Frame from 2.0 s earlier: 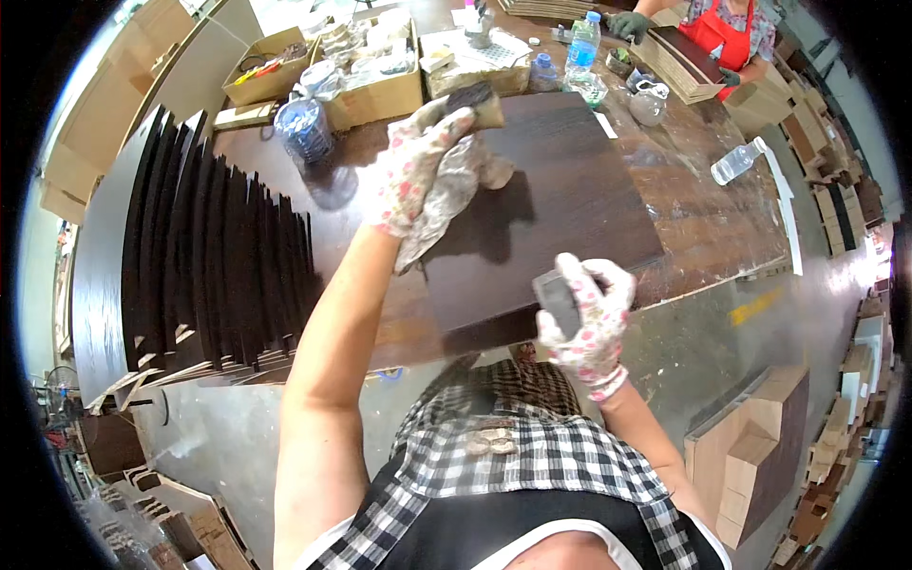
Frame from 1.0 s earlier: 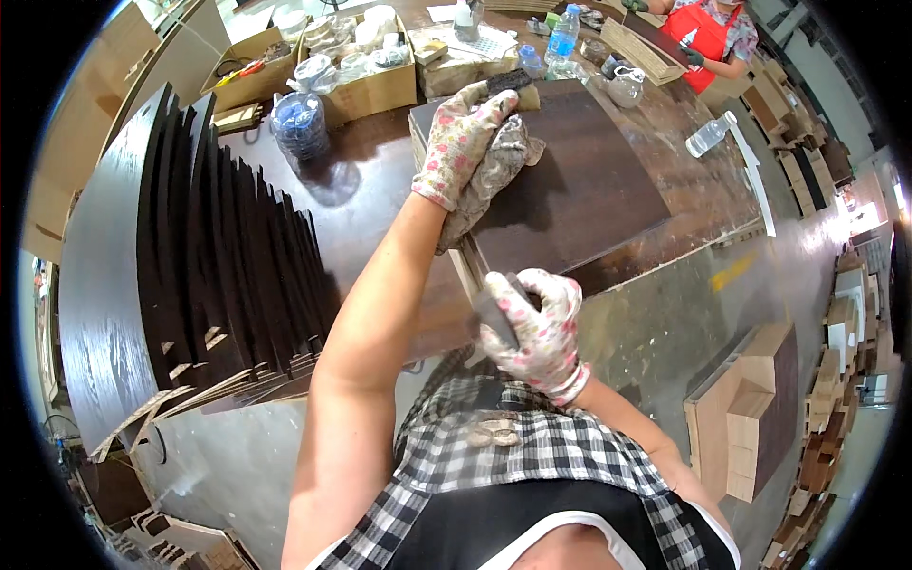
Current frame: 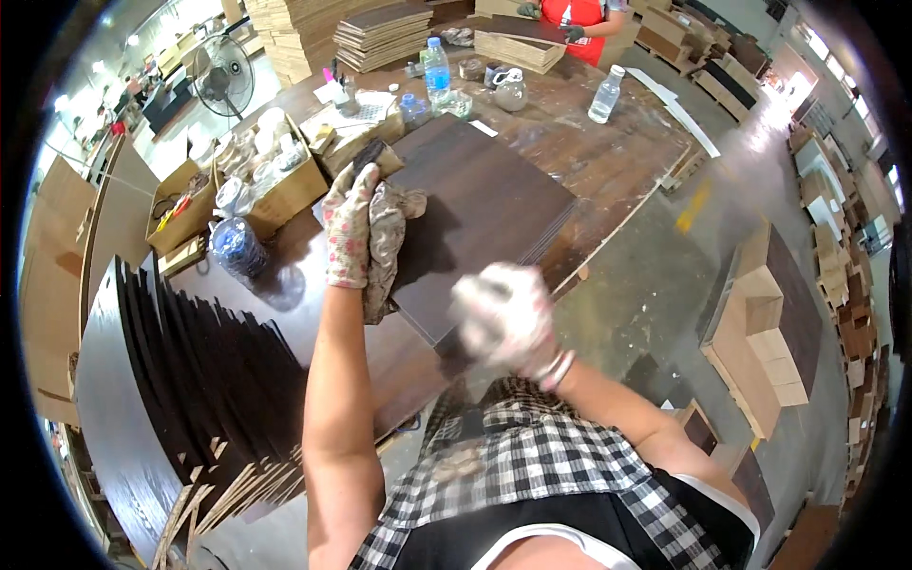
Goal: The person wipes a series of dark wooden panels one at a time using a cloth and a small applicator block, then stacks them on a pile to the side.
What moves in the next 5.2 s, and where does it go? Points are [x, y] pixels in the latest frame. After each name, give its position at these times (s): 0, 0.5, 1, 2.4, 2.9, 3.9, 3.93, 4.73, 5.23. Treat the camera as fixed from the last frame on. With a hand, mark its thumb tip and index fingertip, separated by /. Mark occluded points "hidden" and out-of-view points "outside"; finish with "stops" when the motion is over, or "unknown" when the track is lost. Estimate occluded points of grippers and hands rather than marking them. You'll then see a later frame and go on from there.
stained crumpled cloth: [386, 235] [371, 243] [358, 250] [440, 345] [407, 384] [430, 403] [431, 402] [432, 388] [357, 365]
gray sanding block: [480, 306] [589, 202] [596, 159] stops
yellow applicator sponge with dark stain: [376, 158] [363, 170] [348, 179] [438, 258] [493, 265] [482, 310] [480, 309] [493, 292] [536, 270]
left hand: [373, 167]/[372, 158] [352, 187]/[355, 176] [338, 196]/[341, 184] [430, 289]/[417, 234] [379, 345]/[361, 316] [406, 374]/[402, 357] [407, 374]/[404, 356] [396, 357]/[399, 345] [300, 344]/[307, 329]
right hand: [468, 321]/[463, 283] [576, 192]/[588, 167] [533, 252]/[511, 233] [473, 237]/[432, 231] [505, 287]/[484, 237] [475, 328]/[450, 291] [472, 330]/[450, 291] [493, 306]/[488, 274] [535, 268]/[533, 241]

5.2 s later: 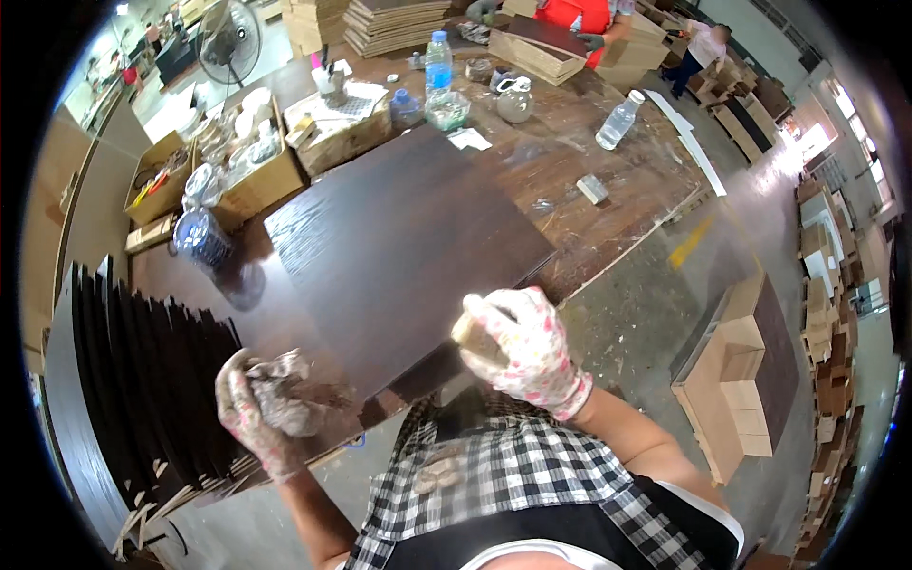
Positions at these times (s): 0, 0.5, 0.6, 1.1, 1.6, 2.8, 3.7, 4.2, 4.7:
stained crumpled cloth: [289, 395] [301, 381] [305, 393] [345, 447] [344, 475] [350, 196] [303, 393] [277, 337] [350, 369]
yellow applicator sponge with dark stain: [476, 335] [527, 216] [496, 185] [403, 125] [260, 208] [554, 227] [561, 209] [572, 236] [546, 211]
left hand: [235, 370]/[245, 353] [244, 364]/[251, 348] [246, 380]/[251, 364] [293, 443]/[290, 431] [306, 471]/[302, 458] [374, 204]/[368, 174] [299, 380]/[278, 353] [236, 296]/[233, 285] [335, 314]/[326, 297]
right hand: [477, 331]/[478, 303] [531, 235]/[517, 194] [502, 199]/[488, 165] [407, 128]/[386, 120] [260, 225]/[250, 214] [568, 230]/[552, 205] [580, 201]/[564, 182] [590, 230]/[581, 203] [566, 202]/[550, 178]

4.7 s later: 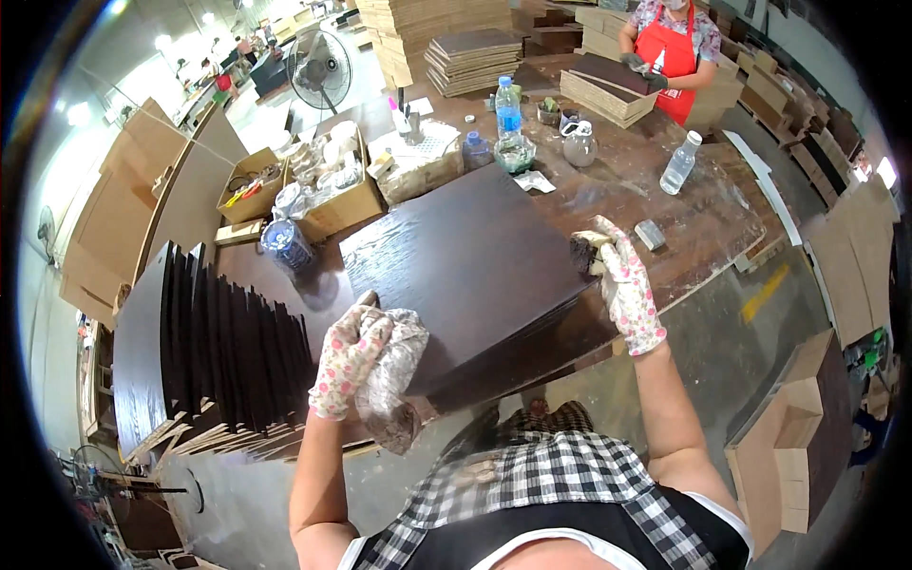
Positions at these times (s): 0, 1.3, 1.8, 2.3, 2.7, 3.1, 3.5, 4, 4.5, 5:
stained crumpled cloth: [392, 373] [526, 243] [438, 368] [439, 313] [241, 286] [317, 374] [444, 246] [407, 332] [342, 401] [356, 419]
yellow applicator sponge with dark stain: [587, 252] [642, 265] [616, 257] [657, 163] [459, 173] [497, 257] [508, 276] [518, 273] [343, 370] [308, 291]
dark wooden panel: [463, 268] [463, 268] [463, 268] [515, 222] [363, 303] [416, 302] stops
left hand: [386, 324]/[382, 310] [523, 266]/[526, 210] [429, 400]/[444, 352] [437, 333]/[426, 286] [228, 290]/[237, 260] [311, 349]/[292, 327] [451, 273]/[450, 233] [406, 354]/[402, 317] [318, 387]/[310, 376] [350, 417]/[337, 392]
right hand: [605, 244]/[594, 220] [637, 269]/[650, 247] [631, 250]/[624, 231] [673, 146]/[650, 127] [490, 160]/[453, 115] [517, 250]/[495, 229] [526, 262]/[499, 253] [542, 255]/[518, 244] [360, 380]/[328, 368] [314, 301]/[298, 294]

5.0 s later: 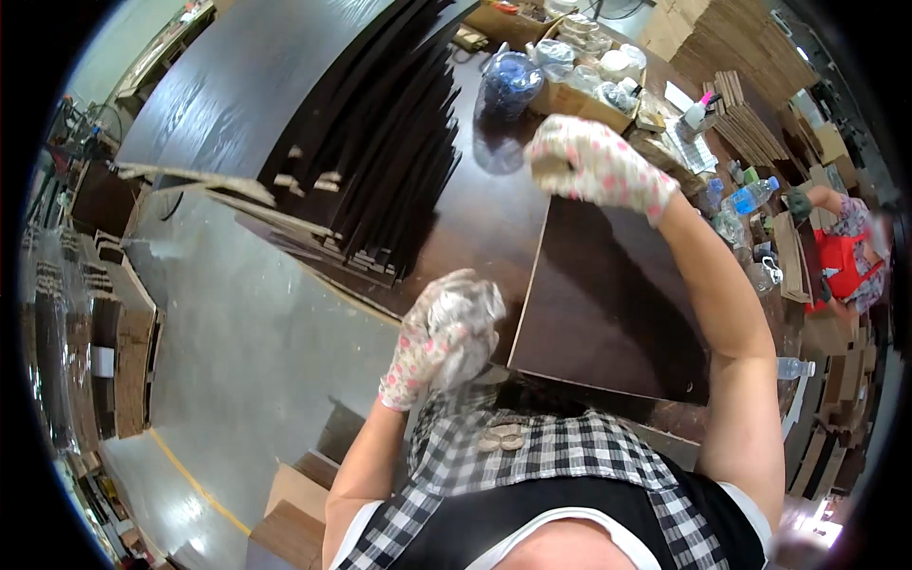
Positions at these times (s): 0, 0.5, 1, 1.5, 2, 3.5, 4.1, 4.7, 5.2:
stained crumpled cloth: [469, 328] [533, 313] [541, 316] [538, 310] [466, 316] [665, 301] [578, 156] [579, 262] [728, 368]
yellow applicator sponge with dark stain: [549, 170] [642, 165] [732, 232] [718, 425] [509, 374] [731, 198] [694, 285] [698, 282] [728, 263]
dark wooden panel: [613, 299] [613, 299] [650, 290] [649, 293] stops
left hand: [470, 324]/[468, 282] [531, 330]/[547, 277] [545, 320]/[560, 288] [544, 315]/[558, 281] [473, 308]/[480, 272] [657, 331]/[677, 272] [599, 187]/[598, 161] [592, 277]/[601, 238] [718, 407]/[732, 385]
right hand: [544, 184]/[534, 160] [640, 175]/[633, 153] [733, 231]/[736, 219] [713, 428]/[729, 408] [502, 389]/[526, 362] [731, 207]/[732, 189] [718, 285]/[684, 261] [720, 277]/[698, 256] [731, 272]/[725, 238]

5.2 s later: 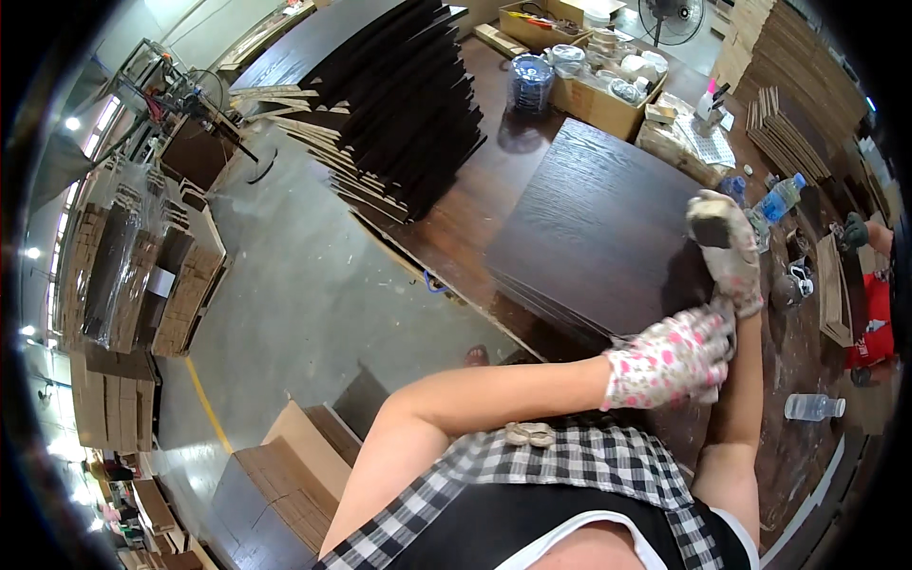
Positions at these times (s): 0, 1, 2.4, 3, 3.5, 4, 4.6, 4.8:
stained crumpled cloth: [712, 346] [576, 278] [467, 247] [460, 248] [443, 265] [286, 163] [255, 184] [308, 268]
yellow applicator sponge with dark stain: [708, 222] [643, 352] [666, 309] [673, 314] [727, 300] [749, 225] [534, 235] [468, 279]
dark wooden panel: [606, 235] [606, 235] [607, 241] [604, 238] [608, 197] [317, 23] [323, 40] [323, 40]
left hand: [698, 395]/[718, 370] [607, 295]/[642, 266] [496, 220]/[514, 193] [501, 214]/[513, 200] [495, 195]/[499, 205] [227, 104]/[249, 87] [240, 115]/[248, 124] [292, 209]/[306, 207]
right hand: [710, 229]/[705, 196] [666, 350]/[651, 325] [673, 312]/[685, 291] [682, 318]/[689, 297] [762, 313]/[755, 279] [787, 241]/[774, 201] [527, 247]/[521, 216] [473, 292]/[459, 271]

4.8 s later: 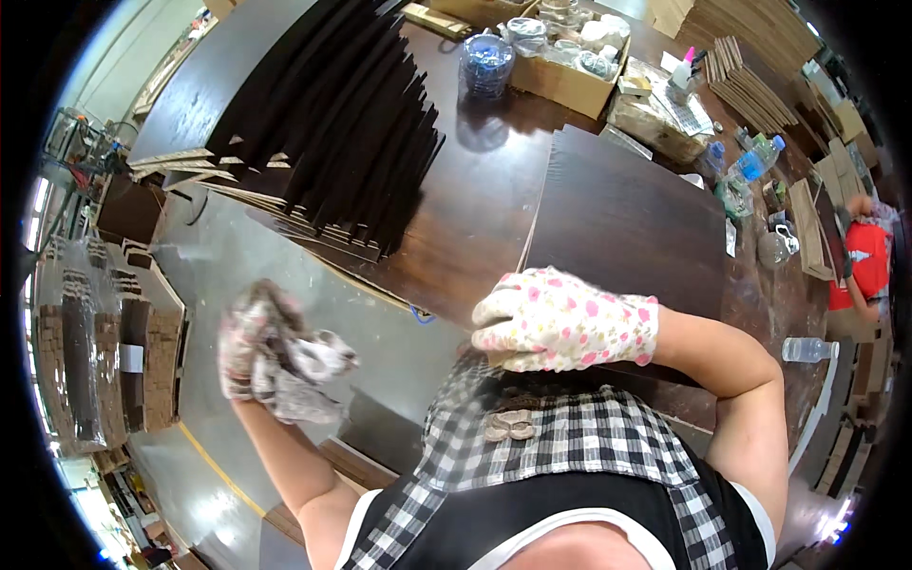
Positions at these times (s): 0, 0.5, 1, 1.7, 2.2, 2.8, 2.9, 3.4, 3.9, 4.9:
stained crumpled cloth: [299, 366] [450, 312] [507, 279] [501, 271] [511, 262] [512, 260] [511, 259] [637, 297] [495, 273] [560, 106]
yellow applicator sponge with dark stain: [499, 346] [566, 94] [752, 202] [706, 417] [504, 355] [728, 407] [711, 391] [726, 221] [707, 224] [701, 342]
dark wooden panel: [627, 239] [627, 239] [639, 254] [630, 266] [635, 262] [632, 263] [628, 262] [638, 262] stops
left hand: [255, 305]/[268, 288] [467, 285]/[476, 265] [531, 270]/[550, 229] [533, 249]/[550, 221] [547, 245]/[559, 221] [546, 242]/[559, 221] [541, 241]/[556, 220] [647, 274]/[670, 225] [483, 318]/[496, 286] [572, 114]/[576, 101]
right hand: [507, 361]/[486, 339] [569, 105]/[560, 89] [745, 202]/[740, 189] [703, 422]/[724, 399] [511, 351]/[521, 334] [721, 394]/[743, 389] [714, 390]/[737, 384] [742, 222]/[738, 199] [726, 222]/[717, 199] [723, 354]/[700, 321]

